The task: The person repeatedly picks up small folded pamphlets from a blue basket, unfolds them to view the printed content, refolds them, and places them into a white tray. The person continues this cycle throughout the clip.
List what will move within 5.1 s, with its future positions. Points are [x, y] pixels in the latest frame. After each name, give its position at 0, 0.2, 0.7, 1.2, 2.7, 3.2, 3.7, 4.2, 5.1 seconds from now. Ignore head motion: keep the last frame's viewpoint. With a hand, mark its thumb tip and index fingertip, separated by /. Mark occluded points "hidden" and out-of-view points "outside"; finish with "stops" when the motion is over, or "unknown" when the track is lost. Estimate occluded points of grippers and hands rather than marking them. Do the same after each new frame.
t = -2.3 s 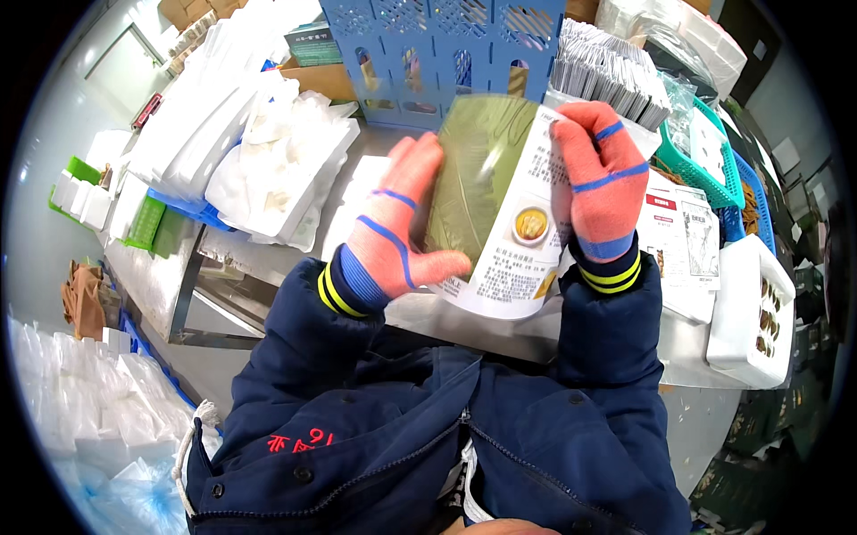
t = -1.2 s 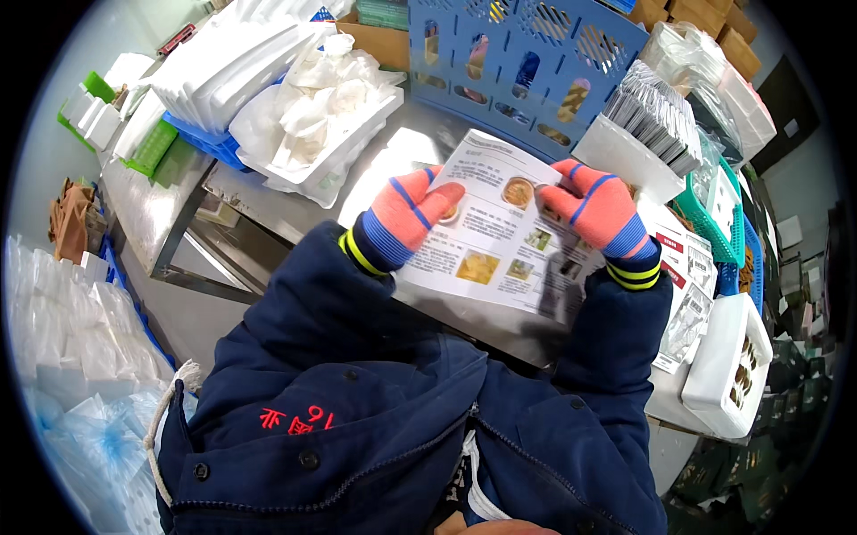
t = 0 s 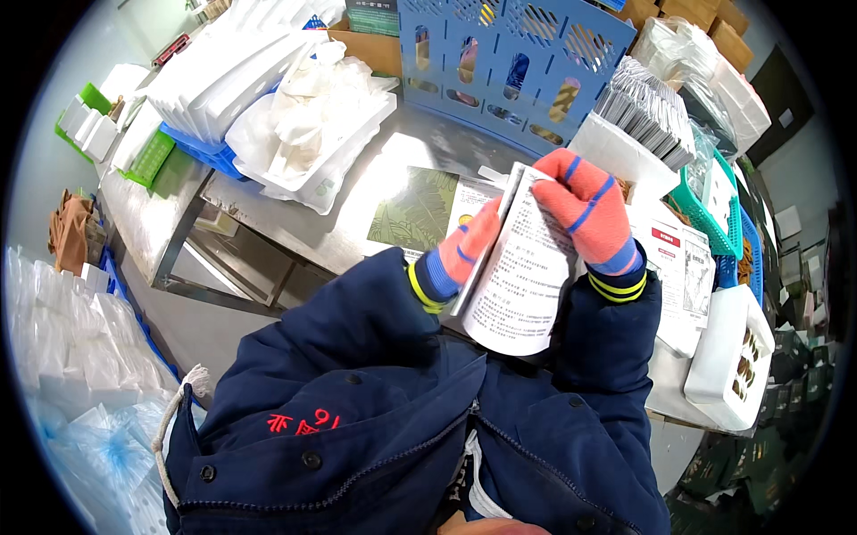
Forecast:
green and white accordion-fold pamphlet: [520, 261] [517, 276] [517, 285] [506, 255] [537, 242] [512, 243] [495, 297] [491, 303] [485, 299]
left hand: [492, 209]/[524, 201] [531, 264]/[553, 241] [527, 260]/[547, 235] [517, 238]/[518, 218] [489, 243]/[507, 192] [457, 190]/[468, 161] [509, 272]/[521, 247] [493, 284]/[507, 273] [474, 261]/[477, 255]
right hand: [537, 185]/[532, 183] [514, 191]/[516, 184] [510, 190]/[510, 183] [506, 198]/[512, 189] [539, 173]/[528, 183] [554, 186]/[542, 180] [490, 188]/[496, 170] [488, 239]/[496, 232] [500, 246]/[498, 232]

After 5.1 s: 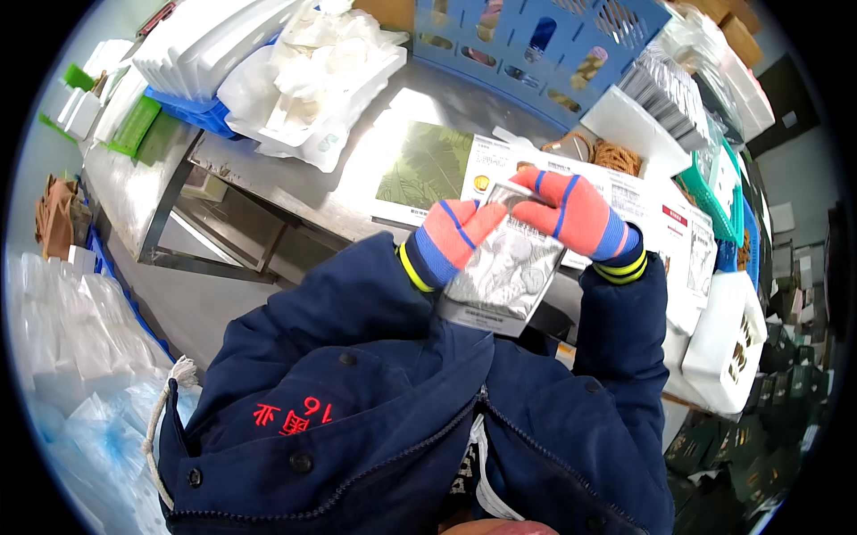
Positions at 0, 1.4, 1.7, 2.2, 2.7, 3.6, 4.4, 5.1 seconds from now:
green and white accordion-fold pamphlet: [503, 265] [734, 141] [726, 129] [719, 127] [719, 123] [720, 126] [718, 124] [713, 132]
left hand: [492, 224]/[494, 218] [510, 160]/[521, 179] [517, 174]/[527, 191] stops
right hand: [523, 210]/[519, 194] [724, 144]/[717, 153] [712, 135]/[704, 143] [696, 147]/[698, 152] [710, 136]/[713, 135] [720, 128]/[724, 126] [722, 129]/[724, 125] [715, 124]/[719, 125]

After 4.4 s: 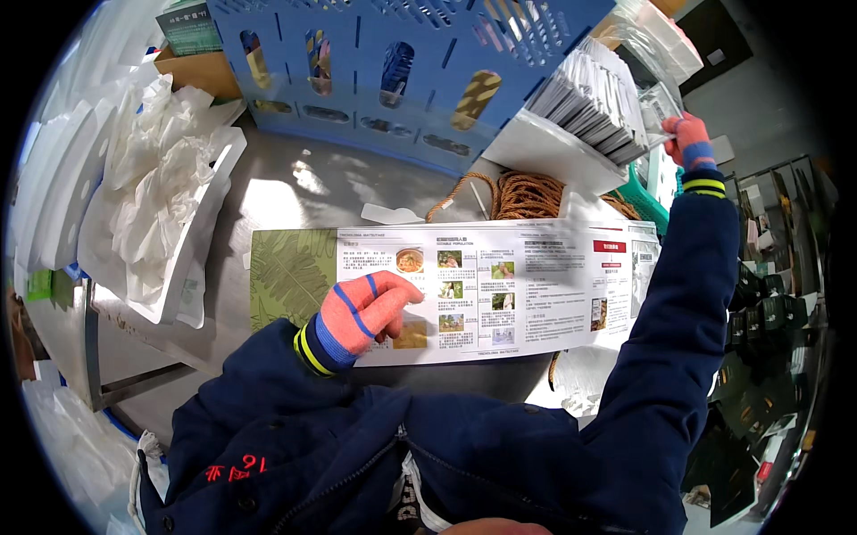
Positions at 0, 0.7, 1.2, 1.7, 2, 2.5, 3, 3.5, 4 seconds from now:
green and white accordion-fold pamphlet: [657, 110] [652, 125] [658, 125] [658, 125] [657, 126] [658, 119] [656, 126] [652, 130] [645, 125]
right hand: [663, 117]/[664, 109] [656, 117]/[659, 113] [660, 98]/[651, 90] [661, 97]/[650, 92] [662, 110]/[652, 103] [666, 139]/[647, 137] [631, 125]/[628, 137] [662, 132]/[666, 104] [641, 124]/[643, 112]

